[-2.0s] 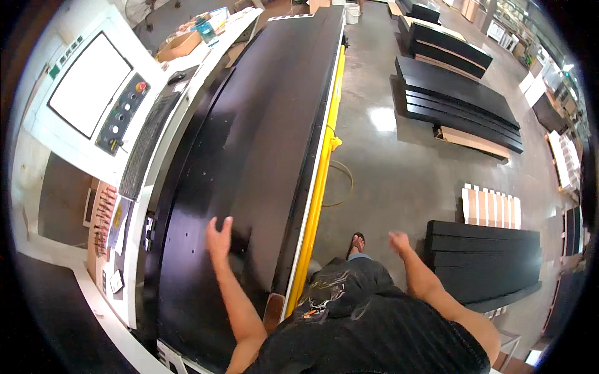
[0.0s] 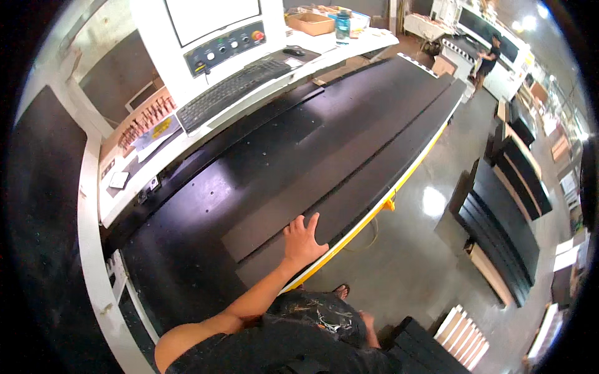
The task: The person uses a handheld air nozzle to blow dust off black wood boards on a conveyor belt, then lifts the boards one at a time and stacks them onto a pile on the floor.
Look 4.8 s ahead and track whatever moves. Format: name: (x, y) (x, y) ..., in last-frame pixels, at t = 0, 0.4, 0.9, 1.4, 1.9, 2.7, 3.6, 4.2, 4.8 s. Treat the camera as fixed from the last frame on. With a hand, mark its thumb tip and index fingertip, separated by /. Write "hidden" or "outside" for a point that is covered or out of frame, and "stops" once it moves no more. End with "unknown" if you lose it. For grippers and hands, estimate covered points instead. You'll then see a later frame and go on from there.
left hand: (324, 244)/(314, 214) (321, 237)/(309, 213) (318, 235)/(308, 214) (282, 214)/(278, 195) (284, 219)/(279, 198) (285, 224)/(281, 201) (281, 222)/(277, 200) (283, 220)/(280, 199) (285, 219)/(284, 200)
right hand: (355, 310)/(356, 311) (349, 317)/(348, 321) (344, 311)/(345, 313) (364, 260)/(376, 258) (325, 210)/(342, 197) (322, 216)/(344, 202) (301, 364)/(303, 366) (300, 361)/(302, 362) (302, 359)/(304, 359)

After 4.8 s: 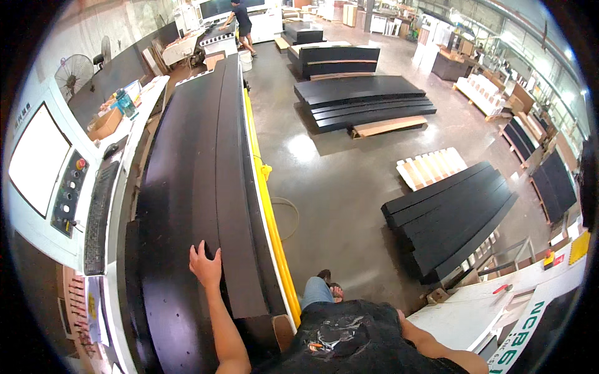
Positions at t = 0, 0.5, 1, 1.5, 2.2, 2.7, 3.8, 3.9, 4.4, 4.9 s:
right hand: (379, 308)/(380, 307) (363, 295)/(363, 294) (365, 302)/(367, 302) stops

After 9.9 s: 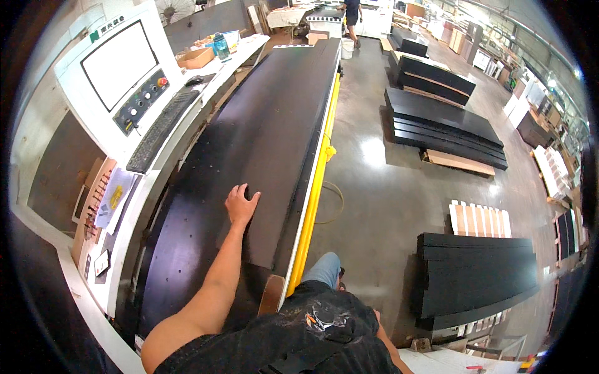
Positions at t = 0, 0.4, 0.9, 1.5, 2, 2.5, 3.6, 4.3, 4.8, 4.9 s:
left hand: (258, 193)/(244, 184) (260, 192)/(246, 183) (260, 190)/(249, 181) (258, 192)/(248, 183) (256, 192)/(248, 185) (233, 218)/(218, 223) (229, 275)/(221, 296) stops
right hand: (365, 308)/(365, 307) (366, 302)/(366, 301) (363, 301)/(363, 301) (368, 263)/(367, 265) (335, 122)/(334, 125) (255, 125)/(252, 125) (244, 139)/(245, 139) (245, 142)/(250, 141) stops

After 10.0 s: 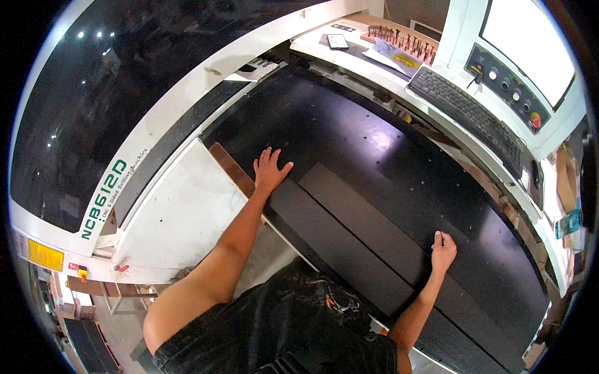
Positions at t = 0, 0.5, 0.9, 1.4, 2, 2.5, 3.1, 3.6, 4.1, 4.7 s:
yellow air blow gun with hose: (382, 331) (382, 331) (382, 331) (382, 331) (382, 331) (382, 331) (382, 331) (379, 326) (385, 339) (270, 64)
right hand: (439, 232)/(439, 234) (439, 232)/(440, 233) (439, 232)/(440, 233) (439, 231)/(440, 233) (461, 247)/(460, 244) (407, 357)/(414, 357) (373, 328)/(381, 327) (380, 321)/(383, 323) (402, 352)/(414, 347) (309, 92)/(325, 102)

